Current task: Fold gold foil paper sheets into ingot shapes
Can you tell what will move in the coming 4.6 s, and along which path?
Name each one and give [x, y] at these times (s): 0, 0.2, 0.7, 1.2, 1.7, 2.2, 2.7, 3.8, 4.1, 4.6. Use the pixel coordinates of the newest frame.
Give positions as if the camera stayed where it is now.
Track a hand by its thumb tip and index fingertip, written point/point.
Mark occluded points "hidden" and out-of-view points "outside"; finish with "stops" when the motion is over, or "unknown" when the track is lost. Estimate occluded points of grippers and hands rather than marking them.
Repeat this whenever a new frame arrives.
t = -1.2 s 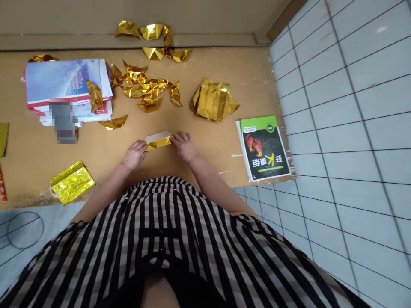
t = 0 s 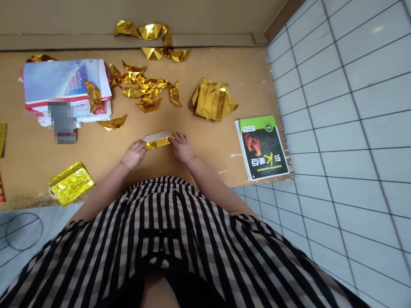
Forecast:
left hand: [145, 149]/[148, 150] [146, 149]/[149, 150] [150, 152]/[152, 154] [144, 149]/[147, 147] [147, 158]/[154, 153] [149, 158]/[154, 151] [150, 155]/[156, 150] [157, 157]/[157, 147] stops
right hand: [173, 144]/[166, 138] [173, 144]/[167, 137] [153, 155]/[154, 153] [155, 150]/[155, 151] [156, 151]/[153, 147] [158, 160]/[153, 154] [156, 160]/[154, 154] [165, 155]/[163, 154] stops

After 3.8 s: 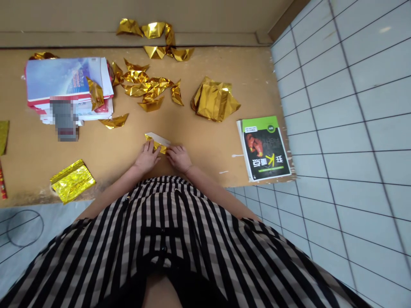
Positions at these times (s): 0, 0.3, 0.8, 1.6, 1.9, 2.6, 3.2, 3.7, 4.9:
right hand: [166, 154]/[164, 153] [166, 153]/[164, 152] [167, 153]/[165, 153] [167, 154]/[165, 153] [168, 153]/[166, 153] [167, 156]/[166, 154] [168, 151]/[166, 151] [168, 150]/[166, 149] [165, 143]/[171, 144]

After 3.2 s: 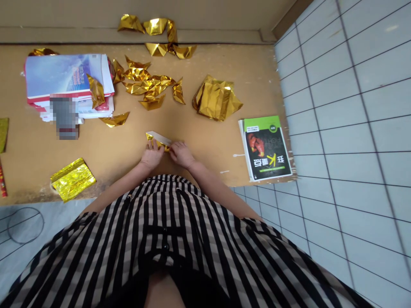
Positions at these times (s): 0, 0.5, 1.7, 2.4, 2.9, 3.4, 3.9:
left hand: [162, 150]/[160, 149] [159, 149]/[160, 148] [159, 148]/[158, 148] [161, 160]/[163, 149] [162, 160]/[163, 149] [156, 151]/[160, 144] [149, 142]/[153, 134]
right hand: [169, 150]/[167, 150] [169, 149]/[167, 148] [166, 142]/[172, 143] [169, 144]/[171, 142] [164, 158]/[162, 146] [167, 147]/[163, 146] [167, 141]/[167, 139]

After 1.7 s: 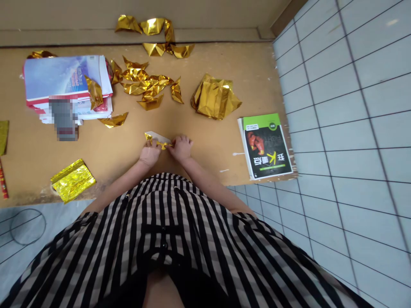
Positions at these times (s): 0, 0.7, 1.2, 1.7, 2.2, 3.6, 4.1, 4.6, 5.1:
left hand: [158, 148]/[158, 148] [161, 160]/[162, 149] [162, 160]/[162, 149] [156, 151]/[159, 144] [149, 142]/[152, 134] [157, 154]/[161, 145] [158, 155]/[161, 145] [152, 156]/[156, 145] [153, 155]/[156, 145]
right hand: [165, 142]/[171, 143] [168, 144]/[170, 142] [164, 158]/[162, 146] [166, 147]/[162, 146] [166, 141]/[167, 139] [168, 151]/[163, 144] [165, 155]/[157, 144] [172, 158]/[165, 147] [173, 158]/[166, 147]

